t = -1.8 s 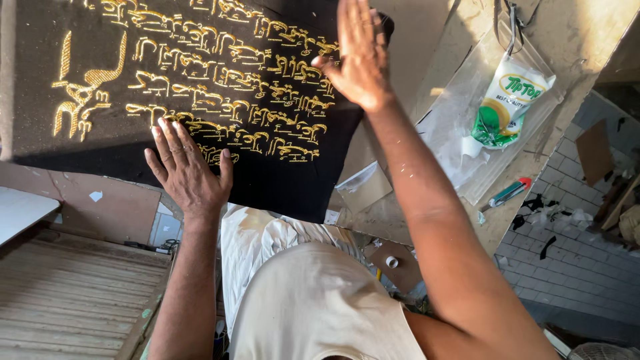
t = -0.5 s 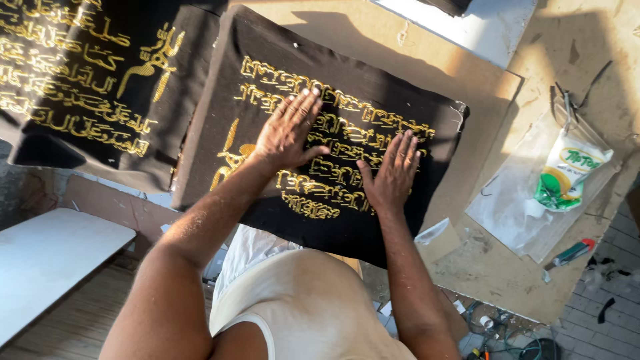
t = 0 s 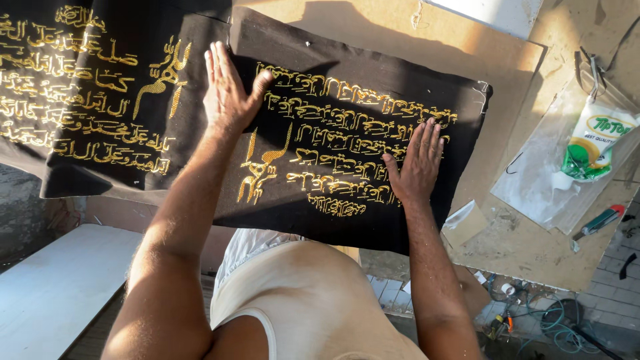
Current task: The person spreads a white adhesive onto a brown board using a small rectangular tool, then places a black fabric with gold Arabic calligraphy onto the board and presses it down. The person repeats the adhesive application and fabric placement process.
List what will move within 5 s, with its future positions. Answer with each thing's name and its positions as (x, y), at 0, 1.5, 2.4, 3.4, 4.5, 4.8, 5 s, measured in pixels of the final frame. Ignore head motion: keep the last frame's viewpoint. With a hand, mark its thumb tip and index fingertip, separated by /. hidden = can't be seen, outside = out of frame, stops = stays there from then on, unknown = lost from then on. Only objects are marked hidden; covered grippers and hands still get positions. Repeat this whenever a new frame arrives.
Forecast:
black fabric panel with gold calligraphy: (345, 135) (350, 144) (358, 175) (346, 181) outside outside outside
brown board: hidden hidden hidden hidden (336, 155) (336, 156) (322, 147)
left hand: (278, 76)/(221, 36) (250, 206)/(217, 177) (345, 237)/(325, 183) (326, 255)/(320, 250) outside outside outside
right hand: (385, 154)/(425, 124) (395, 154)/(437, 129) (408, 236)/(451, 215) (480, 300)/(484, 280) (390, 182)/(398, 181) (391, 181)/(401, 179) (397, 189)/(402, 190)

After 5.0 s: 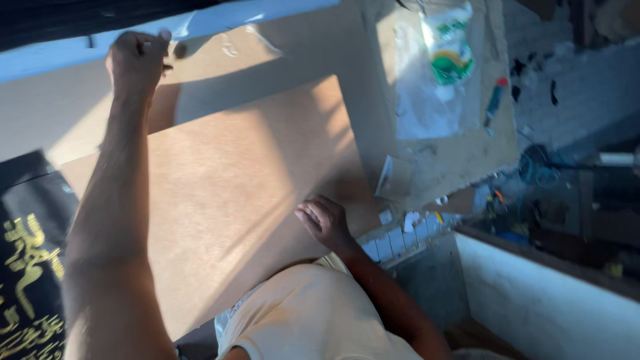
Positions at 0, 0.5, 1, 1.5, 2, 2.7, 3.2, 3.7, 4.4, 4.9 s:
brown board: (225, 205) (213, 183) (225, 191) (225, 191) (225, 191) (233, 169) (248, 178) (253, 177) (221, 177) (244, 177)
small rectangular glue spreader: (394, 178) (396, 179) (446, 148) (454, 102) (425, 158) (293, 258) (300, 246) (176, 319) (350, 300) (403, 273)
left hand: (169, 29)/(163, 45) (241, 114)/(224, 109) (276, 170)/(252, 165) (255, 228)/(242, 230) (141, 246)/(135, 257) (121, 226)/(113, 224) (128, 225)/(118, 226) (130, 217)/(119, 219) (90, 246)/(88, 251) (272, 291)/(277, 287)
right hand: (298, 212)/(303, 210) (390, 199)/(423, 164) (448, 157)/(453, 148) (467, 110)/(461, 99) (440, 160)/(429, 153) (303, 281)/(294, 271) (299, 266)/(300, 261) (184, 348)/(176, 341) (353, 320)/(354, 304) (409, 296)/(409, 277)

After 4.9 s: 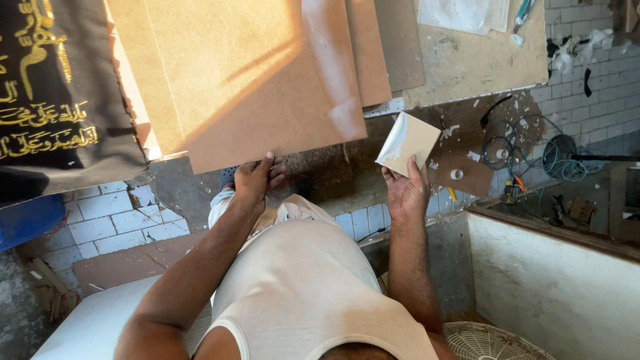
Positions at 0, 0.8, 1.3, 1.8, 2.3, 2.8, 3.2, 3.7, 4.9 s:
brown board: (255, 55) (280, 85) (279, 89) (283, 84) (295, 74) (293, 67) (238, 47) (233, 53) (258, 67)
small rectangular glue spreader: (408, 145) (321, 160) (240, 171) (300, 90) (355, 169) (407, 119) (374, 81) (383, 77) (294, 77)
left hand: (269, 154)/(275, 158) (213, 113)/(200, 68) (218, 113)/(201, 69) (221, 112)/(204, 69) (263, 171)/(261, 131) (206, 167)/(190, 127) (183, 157)/(161, 129) (183, 157)/(153, 126) (144, 82)/(136, 81)
right hand: (413, 159)/(414, 147) (341, 169)/(334, 155) (268, 182)/(261, 170) (305, 117)/(306, 108) (360, 182)/(362, 176) (413, 131)/(414, 123) (384, 90)/(381, 82) (390, 88)/(390, 82) (285, 98)/(285, 95)

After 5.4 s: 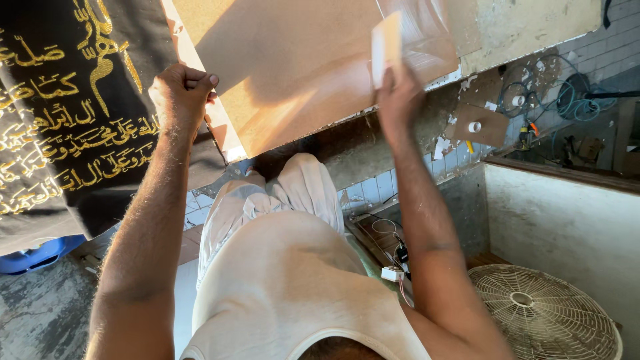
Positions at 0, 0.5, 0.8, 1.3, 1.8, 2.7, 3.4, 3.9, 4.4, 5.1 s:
brown board: (315, 45) (311, 47) (311, 40) (310, 44) (317, 49) (310, 34) (332, 12) (304, 16) (310, 30) (317, 50)
small rectangular glue spreader: (387, 48) (268, 120) (418, 4) (411, 31) (266, 117) (278, 131) outside outside (475, 46) (411, 87)
left hand: (214, 76)/(207, 80) (215, 77)/(208, 80) (214, 77)/(207, 80) (214, 78)/(206, 80) (214, 78)/(206, 81) (203, 43)/(190, 47) (262, 95)/(250, 84) (346, 112)/(343, 113) (359, 136)/(354, 143) (291, 133)/(274, 115)
right hand: (387, 74)/(387, 70) (295, 128)/(295, 126) (403, 23)/(408, 11) (397, 60)/(395, 62) (282, 150)/(277, 136) (303, 147)/(297, 135) outside outside (488, 55)/(477, 55) (429, 103)/(427, 90)

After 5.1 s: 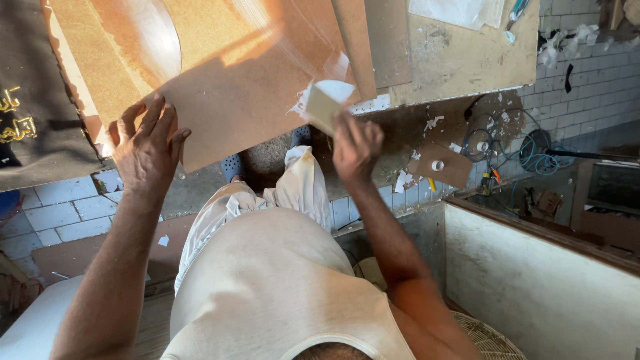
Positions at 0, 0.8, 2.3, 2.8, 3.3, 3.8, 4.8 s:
brown board: (225, 55) (224, 62) (212, 45) (219, 43) (222, 42) (223, 33) (226, 31)
small rectangular glue spreader: (322, 108) (203, 140) (370, 70) (379, 82) (372, 35) (333, 2) (164, 112)
left hand: (189, 138)/(168, 115) (164, 121)/(165, 106) (152, 167)/(115, 137) (152, 167)/(116, 136) (156, 164)/(117, 132) (158, 162)/(116, 131) (156, 157)/(112, 129)
right hand: (341, 128)/(337, 114) (224, 156)/(222, 149) (377, 99)/(378, 88) (372, 108)/(376, 95) (365, 59)/(365, 50) (343, 30)/(340, 26) (194, 117)/(195, 117)

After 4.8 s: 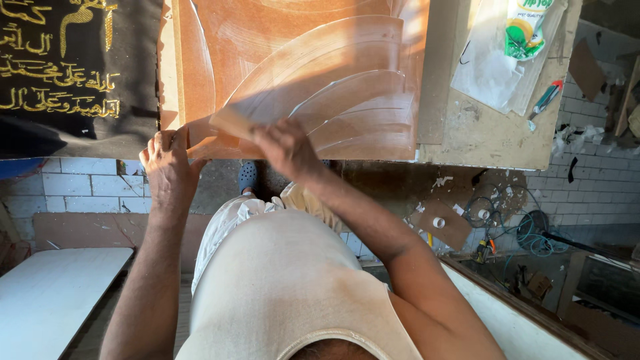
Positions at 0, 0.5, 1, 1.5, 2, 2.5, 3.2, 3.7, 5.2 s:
loose black fabric with gold calligraphy: (70, 65) (70, 65) (70, 65) (70, 65) (70, 65) (70, 65) outside outside (39, 88)
brown board: (300, 70) (298, 75) (297, 79) (285, 74) (293, 71) (293, 64) (305, 52) stops
small rectangular glue spreader: (233, 124) (334, 94) (384, 104) (444, 130) (458, 132) stops
left hand: (209, 159)/(184, 128) (209, 160)/(185, 127) (207, 164)/(184, 129) (205, 164)/(185, 135) (196, 156)/(168, 127) (192, 145)/(169, 124) (117, 138)/(118, 131) (109, 150)/(105, 124) outside
right hand: (256, 134)/(257, 135) (338, 119)/(336, 116) (390, 117)/(389, 112) (449, 145)/(447, 142) (393, 170)/(416, 146) (395, 152)/(405, 147) (344, 197)/(358, 193) (335, 186)/(347, 182) outside

